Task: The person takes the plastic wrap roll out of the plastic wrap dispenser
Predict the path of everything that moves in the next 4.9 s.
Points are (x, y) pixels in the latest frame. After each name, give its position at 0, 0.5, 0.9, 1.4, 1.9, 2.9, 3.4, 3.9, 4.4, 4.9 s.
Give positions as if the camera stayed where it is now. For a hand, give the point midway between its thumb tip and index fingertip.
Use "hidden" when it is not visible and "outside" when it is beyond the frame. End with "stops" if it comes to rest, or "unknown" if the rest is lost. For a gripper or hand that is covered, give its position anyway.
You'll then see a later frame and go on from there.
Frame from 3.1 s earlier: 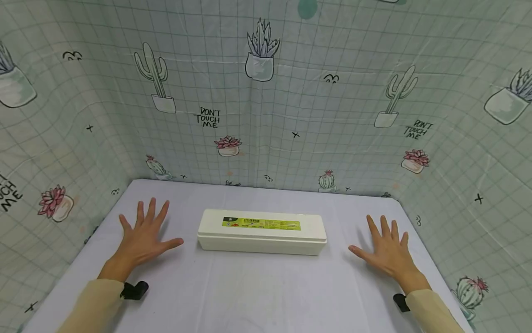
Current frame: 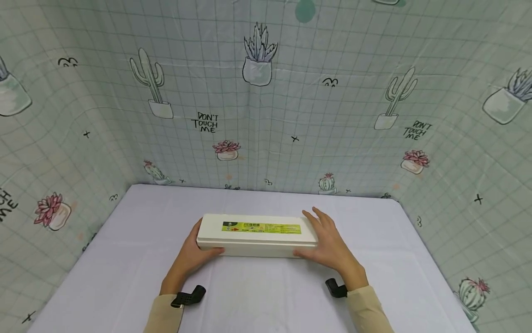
white dispenser lid with yellow-green label: (262, 229) (262, 229) (262, 229) (262, 229) (261, 229) (261, 229) (261, 228) (268, 219) (282, 214) (292, 211)
right hand: (300, 230) (299, 230) (298, 232) (298, 233) (298, 233) (298, 233) (299, 234) (306, 230) (319, 227) (327, 223)

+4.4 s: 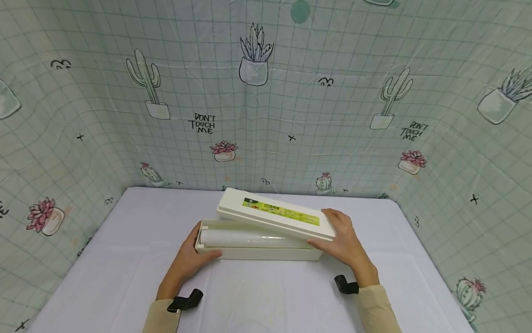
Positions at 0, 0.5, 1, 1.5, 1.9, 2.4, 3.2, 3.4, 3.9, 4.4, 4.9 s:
white dispenser lid with yellow-green label: (280, 214) (290, 210) (295, 209) (303, 207) (313, 206) (330, 207) (357, 209) (358, 210) (364, 213) (368, 215) (370, 215)
right hand: (316, 226) (324, 222) (328, 221) (336, 221) (346, 222) (361, 227) (388, 230) (388, 231) (393, 236) (398, 238) (400, 239)

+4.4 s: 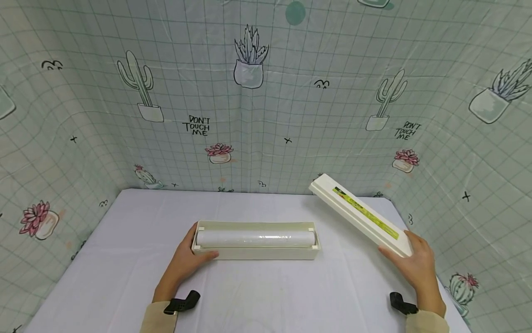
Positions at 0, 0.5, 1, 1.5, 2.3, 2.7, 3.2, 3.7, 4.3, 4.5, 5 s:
white dispenser lid with yellow-green label: (363, 216) (365, 216) (367, 217) (369, 218) (372, 220) (373, 220) (375, 221) (378, 222) stops
right hand: (393, 238) (395, 239) (396, 240) (397, 241) (401, 243) (401, 244) (403, 244) (407, 246) stops

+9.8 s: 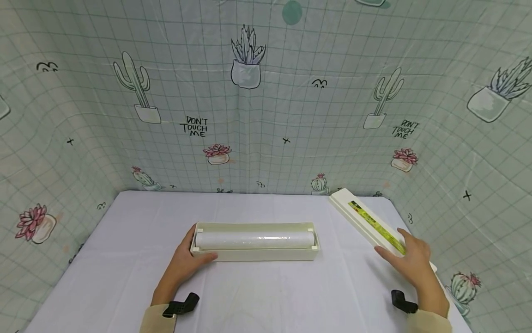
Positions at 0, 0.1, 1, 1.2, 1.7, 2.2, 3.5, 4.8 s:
right hand: (387, 236) (382, 235) (340, 229) (332, 229) (306, 225) (293, 226) (284, 234) (278, 238)

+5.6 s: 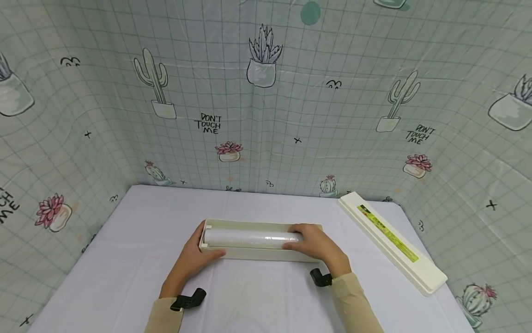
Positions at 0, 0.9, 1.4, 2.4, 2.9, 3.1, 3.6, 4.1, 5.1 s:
plastic wrap roll: (263, 239) (264, 237) (264, 233) (278, 233) (286, 231) (288, 231) (292, 230) (295, 229) (302, 226)
right hand: (286, 240) (289, 237) (291, 234) (304, 236) (312, 237) (314, 237) (317, 237) (320, 236) (326, 235)

